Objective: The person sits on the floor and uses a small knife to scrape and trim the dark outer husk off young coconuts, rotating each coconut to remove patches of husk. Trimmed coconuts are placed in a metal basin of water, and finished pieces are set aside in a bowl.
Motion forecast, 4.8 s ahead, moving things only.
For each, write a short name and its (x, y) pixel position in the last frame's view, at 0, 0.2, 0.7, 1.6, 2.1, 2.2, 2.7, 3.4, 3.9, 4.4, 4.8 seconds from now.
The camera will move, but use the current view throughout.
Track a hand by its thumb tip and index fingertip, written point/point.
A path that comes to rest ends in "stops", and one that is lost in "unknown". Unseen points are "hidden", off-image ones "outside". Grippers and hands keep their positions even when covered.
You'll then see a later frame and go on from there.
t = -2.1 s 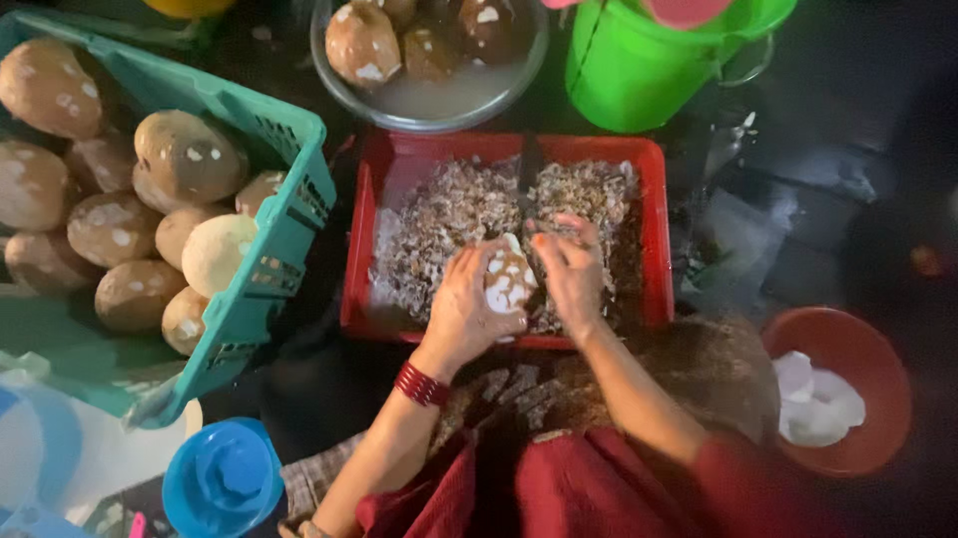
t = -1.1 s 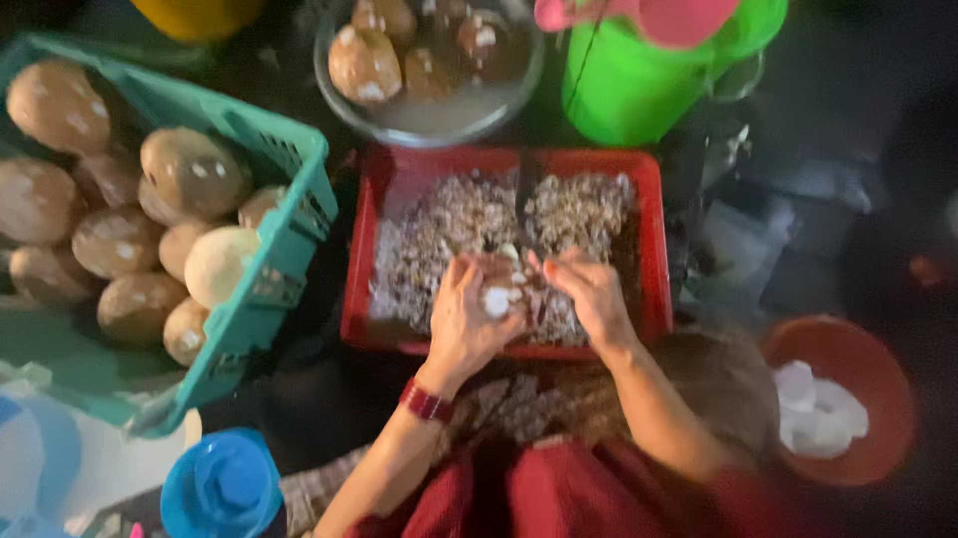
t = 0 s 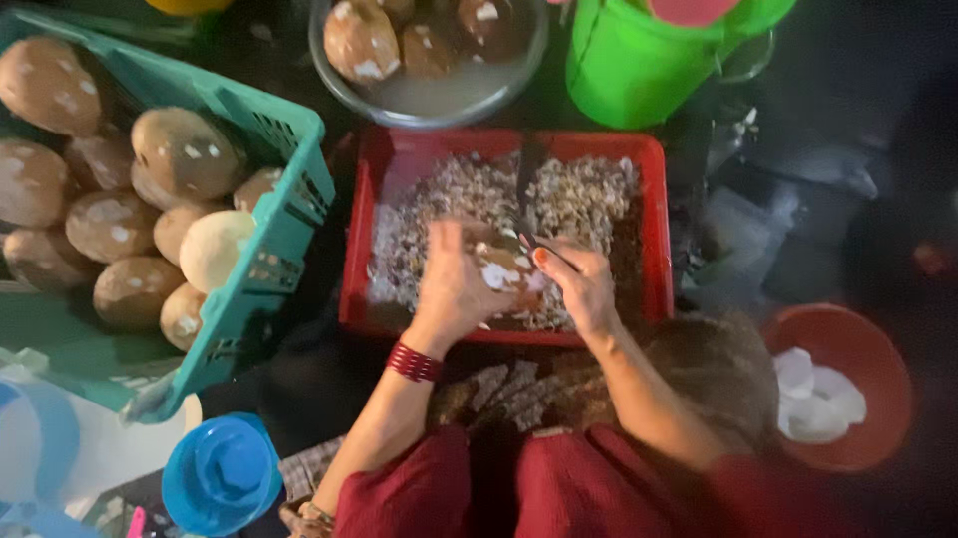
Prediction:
small brown-and-white coconut piece: (503, 272) (488, 272) (496, 263) (502, 268) (504, 253) (506, 272) (504, 266) (508, 260) (516, 282) (528, 262) (457, 112)
small black peeling knife: (536, 248) (518, 250) (523, 236) (501, 243) (481, 271) (511, 232) (498, 248) (466, 279) (528, 235) hidden hidden
left hand: (525, 297)/(481, 235) (511, 291)/(463, 242) (538, 303)/(472, 222) (528, 314)/(490, 229) (531, 298)/(519, 260) (527, 308)/(500, 241) (540, 301)/(488, 224) (528, 299)/(515, 245) (533, 321)/(496, 239) (547, 292)/(501, 227) (453, 135)/(434, 134)
right hand: (544, 253)/(531, 243) (536, 266)/(524, 267) (526, 259)/(521, 250) (510, 268)/(508, 255) (506, 259)/(506, 245) (513, 253)/(513, 260) (527, 259)/(519, 243) (498, 273)/(495, 252) (539, 254)/(528, 244) (544, 258)/(526, 234) (470, 128)/(473, 121)

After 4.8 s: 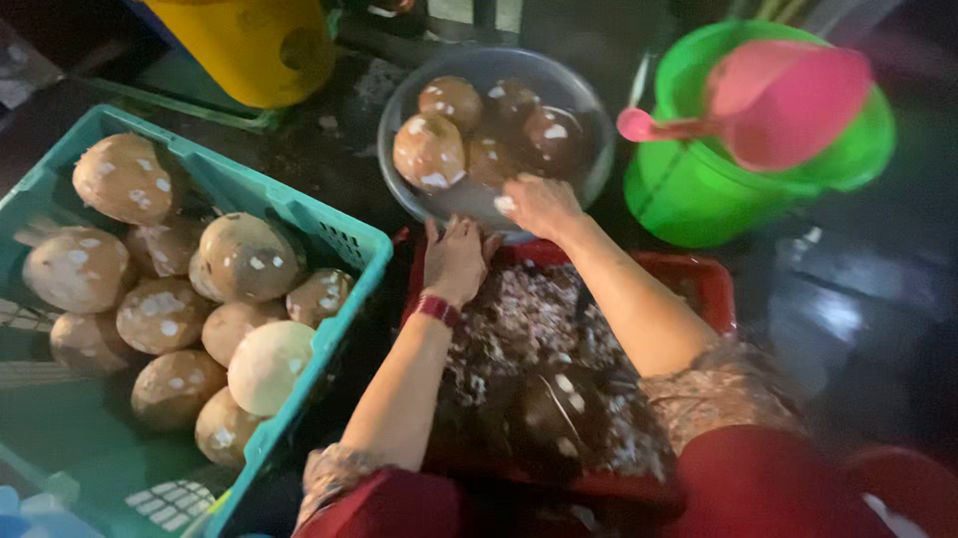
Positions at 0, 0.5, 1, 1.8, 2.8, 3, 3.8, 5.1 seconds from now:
dark brown scored coconut: (560, 411) (560, 411) (560, 411) (560, 411) (542, 401) (544, 394) (560, 401) (562, 400)
small black peeling knife: hidden hidden (615, 364) (609, 345) hidden hidden (589, 350) hidden
large dark-bladed knife: (593, 291) (593, 291) (593, 291) (593, 291) (593, 291) (593, 291) (593, 291) (578, 264)
left hand: (504, 230)/(484, 225) (487, 215)/(467, 221) (480, 312)/(477, 286) (539, 454)/(506, 325) (564, 440)/(536, 357) (569, 426)/(527, 349) (576, 438)/(536, 344) (557, 386)/(543, 352)
right hand: (519, 220)/(522, 212) (530, 231)/(541, 195) (861, 449)/(878, 442) (609, 362)/(595, 328) (555, 374)/(548, 354) (553, 393)/(548, 364) (586, 366)/(574, 355) (578, 269)/(601, 272)

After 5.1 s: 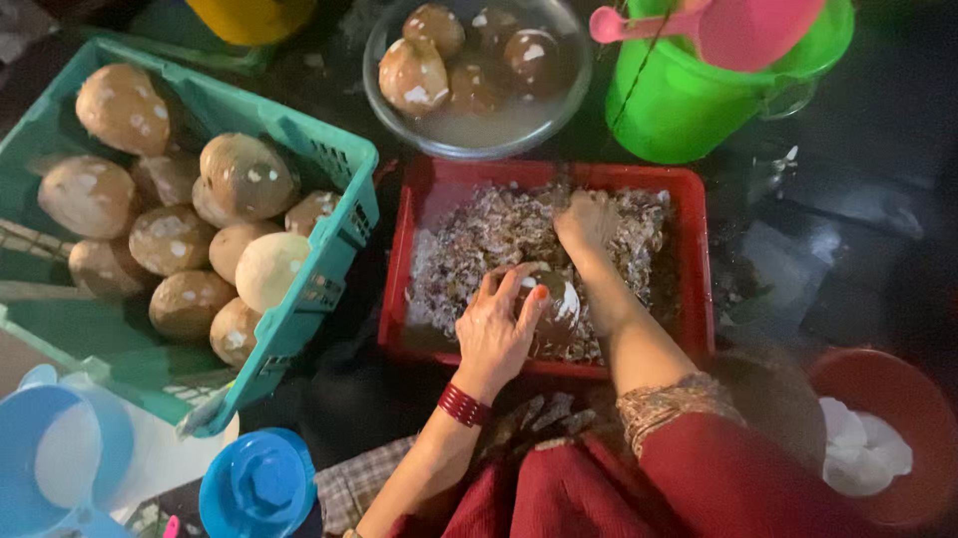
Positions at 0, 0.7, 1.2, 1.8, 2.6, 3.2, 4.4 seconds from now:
dark brown scored coconut: (545, 306) (534, 304) (534, 304) (534, 304) (535, 295) (518, 282) (521, 284)
large dark-bladed knife: (563, 191) (574, 233) (495, 207) (561, 235) (551, 318) (521, 286) (521, 292)
left hand: (540, 294)/(528, 267) (553, 283)/(510, 229) (464, 198)/(467, 199) (548, 234)/(540, 238) (558, 340)/(525, 254) (551, 306)/(489, 247) (549, 322)/(503, 249)
right hand: (564, 198)/(587, 201) (576, 238)/(575, 217) (679, 215)/(645, 206) (598, 277)/(580, 231) (561, 333)/(571, 264) (540, 284)/(563, 250) (528, 295)/(554, 241)

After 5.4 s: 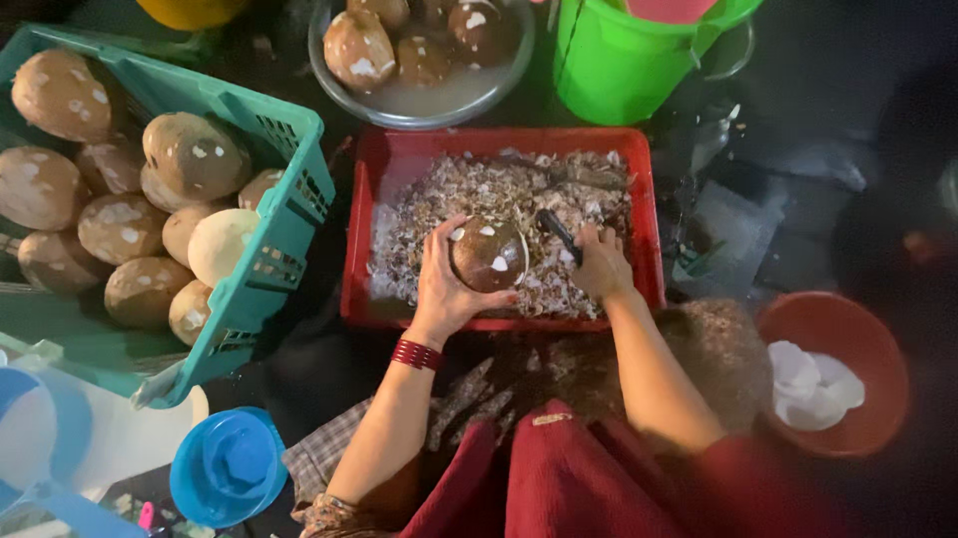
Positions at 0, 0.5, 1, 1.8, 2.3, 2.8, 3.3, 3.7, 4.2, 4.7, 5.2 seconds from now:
dark brown scored coconut: (488, 254) (502, 265) (502, 260) (488, 268) (508, 274) (491, 266) (505, 269) (495, 261) (505, 270) (497, 270) (485, 273)
small black peeling knife: (560, 235) (553, 246) (523, 233) (488, 261) (533, 255) (469, 259) (517, 235) (522, 241) (528, 249) hidden hidden
left hand: (512, 294)/(461, 218) (521, 313)/(486, 225) (530, 300)/(491, 226) (521, 304)/(489, 232) (511, 309)/(500, 238) (519, 277)/(483, 219) (524, 310)/(493, 235) (521, 298)/(490, 234) (520, 308)/(495, 236) (520, 305)/(495, 233) (516, 296)/(470, 228)
right hand: (574, 251)/(580, 220) (561, 257)/(552, 226) (534, 221)/(521, 227) (503, 253)/(499, 236) (521, 240)/(504, 238) (503, 264)/(502, 246) (512, 243)/(505, 241) (507, 246)/(503, 240) (526, 233)/(506, 232) (514, 239)/(510, 245) (512, 244)/(519, 215)

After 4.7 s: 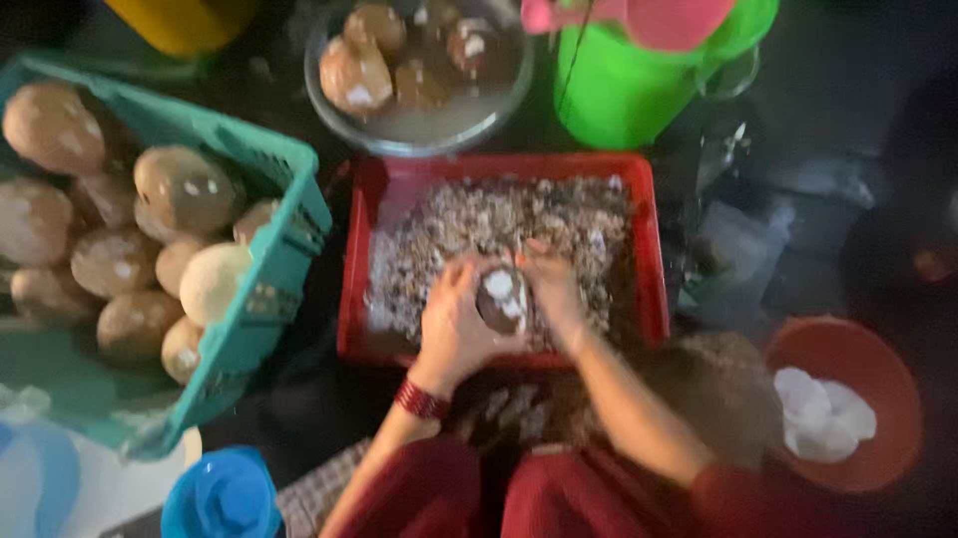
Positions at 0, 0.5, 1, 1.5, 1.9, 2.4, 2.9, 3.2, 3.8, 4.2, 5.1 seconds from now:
dark brown scored coconut: (498, 297) (486, 301) (483, 285) (500, 291) (486, 289) (497, 298) (492, 286) (495, 287) (502, 296) stops
small black peeling knife: hidden hidden hidden (501, 247) (459, 295) (502, 249) (520, 249) (531, 249) hidden hidden (526, 270)
left hand: (522, 333)/(496, 260) (518, 322)/(470, 254) (511, 317)/(473, 246) (524, 336)/(489, 256) (510, 299)/(475, 243) (520, 337)/(485, 261) (522, 326)/(477, 252) (525, 324)/(473, 237) (520, 328)/(484, 262) (520, 336)/(496, 259) (515, 337)/(499, 263)
right hand: (516, 262)/(511, 267) (514, 268)/(521, 239) (505, 283)/(501, 265) (514, 269)/(514, 268) (493, 300)/(492, 280) (504, 269)/(501, 268) (508, 258)/(503, 255) (529, 249)/(519, 248) (503, 269)/(503, 278) (510, 257)/(501, 255) (520, 258)/(501, 258)

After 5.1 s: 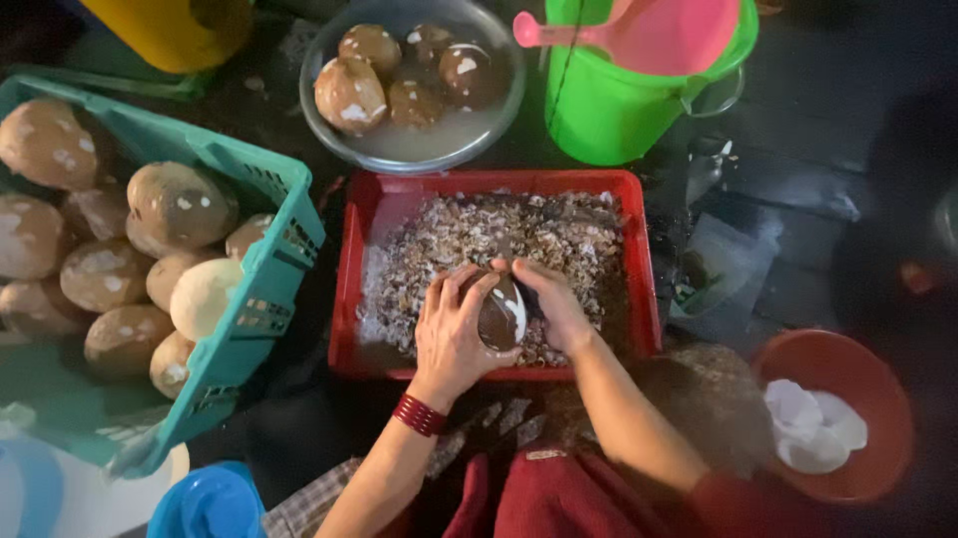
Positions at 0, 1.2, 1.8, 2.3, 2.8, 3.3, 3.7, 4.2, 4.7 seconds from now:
small black peeling knife: (518, 284) (531, 295) hidden hidden hidden hidden (500, 243) (496, 245) (460, 274)
left hand: (508, 351)/(491, 277) (513, 342)/(496, 276) (502, 354)/(459, 265) (503, 350)/(458, 273) (504, 340)/(465, 275) (507, 343)/(479, 276) (505, 348)/(499, 281) (499, 343)/(481, 279) (500, 318)/(483, 274)
right hand: (512, 273)/(493, 273) (518, 271)/(501, 263) (526, 267)/(513, 263) (514, 285)/(500, 275) (496, 287)/(493, 282) (495, 284)/(487, 273) (509, 276)/(496, 273) (506, 274)/(503, 265) (501, 282)/(499, 269)

